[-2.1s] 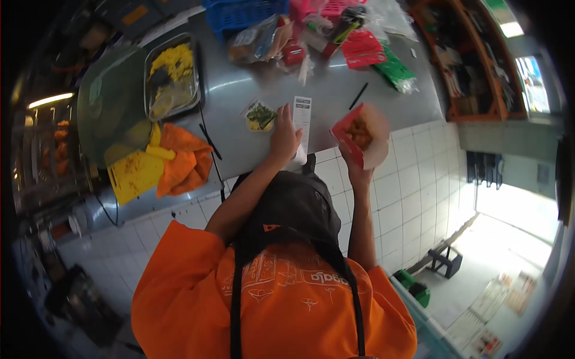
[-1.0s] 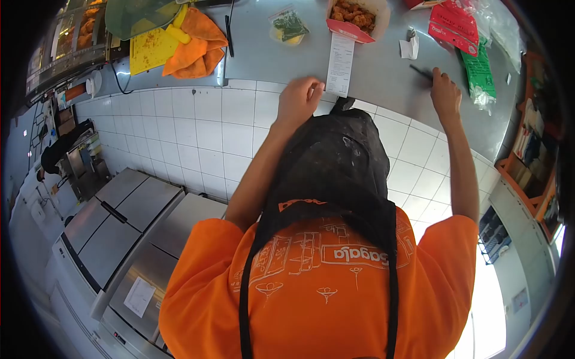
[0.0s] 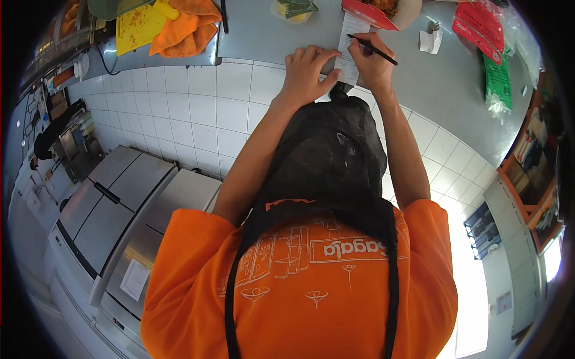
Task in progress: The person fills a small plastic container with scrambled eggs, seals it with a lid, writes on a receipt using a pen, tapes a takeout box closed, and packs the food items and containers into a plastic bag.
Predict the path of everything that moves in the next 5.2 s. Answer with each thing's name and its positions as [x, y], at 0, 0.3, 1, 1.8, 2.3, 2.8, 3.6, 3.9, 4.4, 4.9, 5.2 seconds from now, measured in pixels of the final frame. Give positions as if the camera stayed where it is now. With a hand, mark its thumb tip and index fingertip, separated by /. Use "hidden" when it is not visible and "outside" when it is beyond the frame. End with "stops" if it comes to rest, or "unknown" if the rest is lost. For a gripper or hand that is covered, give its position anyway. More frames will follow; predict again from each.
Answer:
black pen: [373, 49] [379, 56] [384, 61] [381, 67] [384, 69] [384, 70] [380, 71] [386, 68] [388, 79] hidden hidden
left hand: [339, 75]/[338, 57] [338, 74]/[338, 56] [339, 72]/[337, 57] [336, 70]/[337, 55] [336, 69]/[337, 54] [341, 75]/[339, 50] [341, 75]/[339, 49] [340, 76]/[338, 49] [324, 9]/[318, 17] unknown
right hand: [356, 42]/[361, 39] [359, 46]/[365, 43] [362, 51]/[369, 51] [363, 55]/[369, 53] [364, 57]/[369, 57] [365, 59]/[370, 58] [361, 61]/[364, 59] [366, 54]/[368, 52] [371, 57]/[373, 60] unknown

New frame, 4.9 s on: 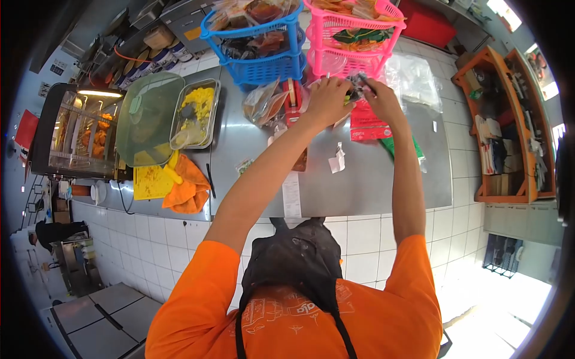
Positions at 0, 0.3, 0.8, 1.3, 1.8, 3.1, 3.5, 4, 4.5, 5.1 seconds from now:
black pen: [367, 84] [366, 77] [354, 72] [350, 76] [352, 79] [354, 74] [363, 81] [376, 88] [377, 87] [381, 98]
plastic-wrapped black spoon: hidden hidden hidden hidden hidden hidden hidden [360, 87] [359, 90] [368, 97]
left hand: [350, 105]/[347, 87] [352, 103]/[349, 92] [356, 102]/[353, 96] [347, 89]/[350, 86] [353, 92]/[356, 85] [358, 100]/[351, 80] [355, 96]/[350, 79] [355, 95]/[350, 79] [359, 87]/[352, 91] [350, 91]/[345, 88]
right hand: [367, 90]/[364, 82] [362, 91]/[365, 92] [357, 87]/[358, 82] [349, 92]/[356, 89] [350, 96]/[354, 90] [355, 89]/[358, 85] [366, 86]/[363, 79] [357, 92]/[371, 92] [356, 97]/[366, 94] [395, 86]/[399, 89]

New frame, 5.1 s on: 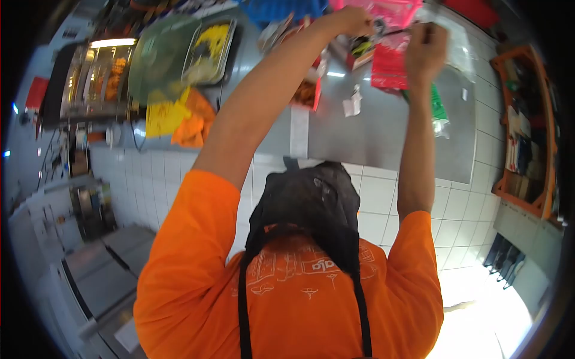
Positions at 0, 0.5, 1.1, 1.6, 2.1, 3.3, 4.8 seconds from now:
black pen: [398, 32] [415, 123] [303, 149] [307, 150] [306, 142] [334, 131] hidden
plastic-wrapped black spoon: [388, 38] [378, 86] [378, 86] [378, 86] [378, 86] [378, 86] hidden
left hand: [371, 32]/[366, 29] [279, 125]/[282, 120] [297, 155]/[293, 134] [296, 158]/[292, 135] [296, 158]/[289, 131] [282, 137]/[283, 131] [523, 108]/[518, 115]
right hand: [416, 24]/[421, 29] [406, 114]/[395, 117] [294, 147]/[296, 143] [299, 147]/[300, 145] [298, 138]/[300, 136] [356, 161]/[351, 148] [551, 174]/[551, 176]

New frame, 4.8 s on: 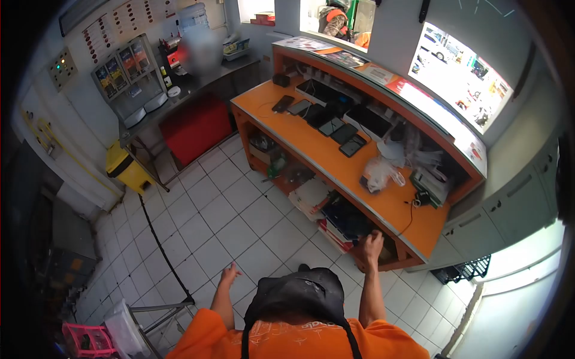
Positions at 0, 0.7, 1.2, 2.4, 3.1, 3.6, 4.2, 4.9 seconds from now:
clear plastic bag with boxed order: [381, 174] [378, 146] [304, 71] [266, 55] [267, 53] [277, 38] [300, 35] hidden
left hand: [234, 261]/[240, 274] [211, 209]/[213, 214] [257, 82]/[262, 88] [262, 71]/[263, 65] [261, 65]/[261, 58] [274, 41]/[280, 46] [294, 32]/[297, 37] [197, 245]/[199, 250]
right hand: [369, 235]/[374, 231] [388, 142]/[392, 144] [315, 74]/[317, 75] [277, 46]/[277, 46] [274, 48]/[279, 45] [282, 44]/[283, 39] [310, 27]/[313, 28] [279, 34]/[283, 34]

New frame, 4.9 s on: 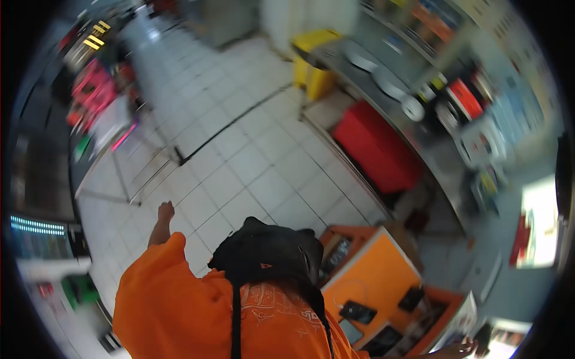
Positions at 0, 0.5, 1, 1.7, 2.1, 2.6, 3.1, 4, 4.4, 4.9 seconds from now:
left hand: [173, 205]/[172, 206] [154, 273]/[156, 279] [127, 289]/[128, 289] [64, 218]/[65, 219] [54, 160]/[57, 161] [60, 127]/[63, 121] [65, 117]/[68, 107] [70, 112]/[73, 106] [71, 112]/[73, 104] [70, 113]/[72, 110]
right hand: [469, 326]/[470, 326] [194, 172]/[200, 174] [77, 201]/[81, 200] [33, 207]/[35, 208] [38, 173]/[39, 173] [65, 129]/[67, 121] [66, 121]/[68, 115] [69, 118]/[71, 115] stops

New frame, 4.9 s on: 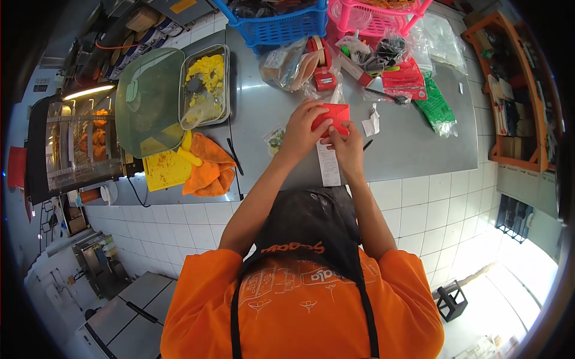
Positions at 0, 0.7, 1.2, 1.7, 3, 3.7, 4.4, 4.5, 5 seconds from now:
left hand: [329, 122]/[325, 110] [323, 118]/[319, 112] [322, 121]/[320, 115] [319, 107]/[325, 105] [320, 115]/[319, 109] [316, 117]/[320, 109] [314, 118]/[318, 111] [315, 118]/[319, 109] [326, 114]/[326, 104]
right hand: [332, 127]/[335, 123] [333, 122]/[333, 123] [332, 121]/[332, 122] [334, 120]/[333, 120] [333, 121]/[333, 122] [335, 119]/[331, 121] [337, 117]/[331, 119] [336, 116]/[330, 118] [343, 119]/[346, 115]

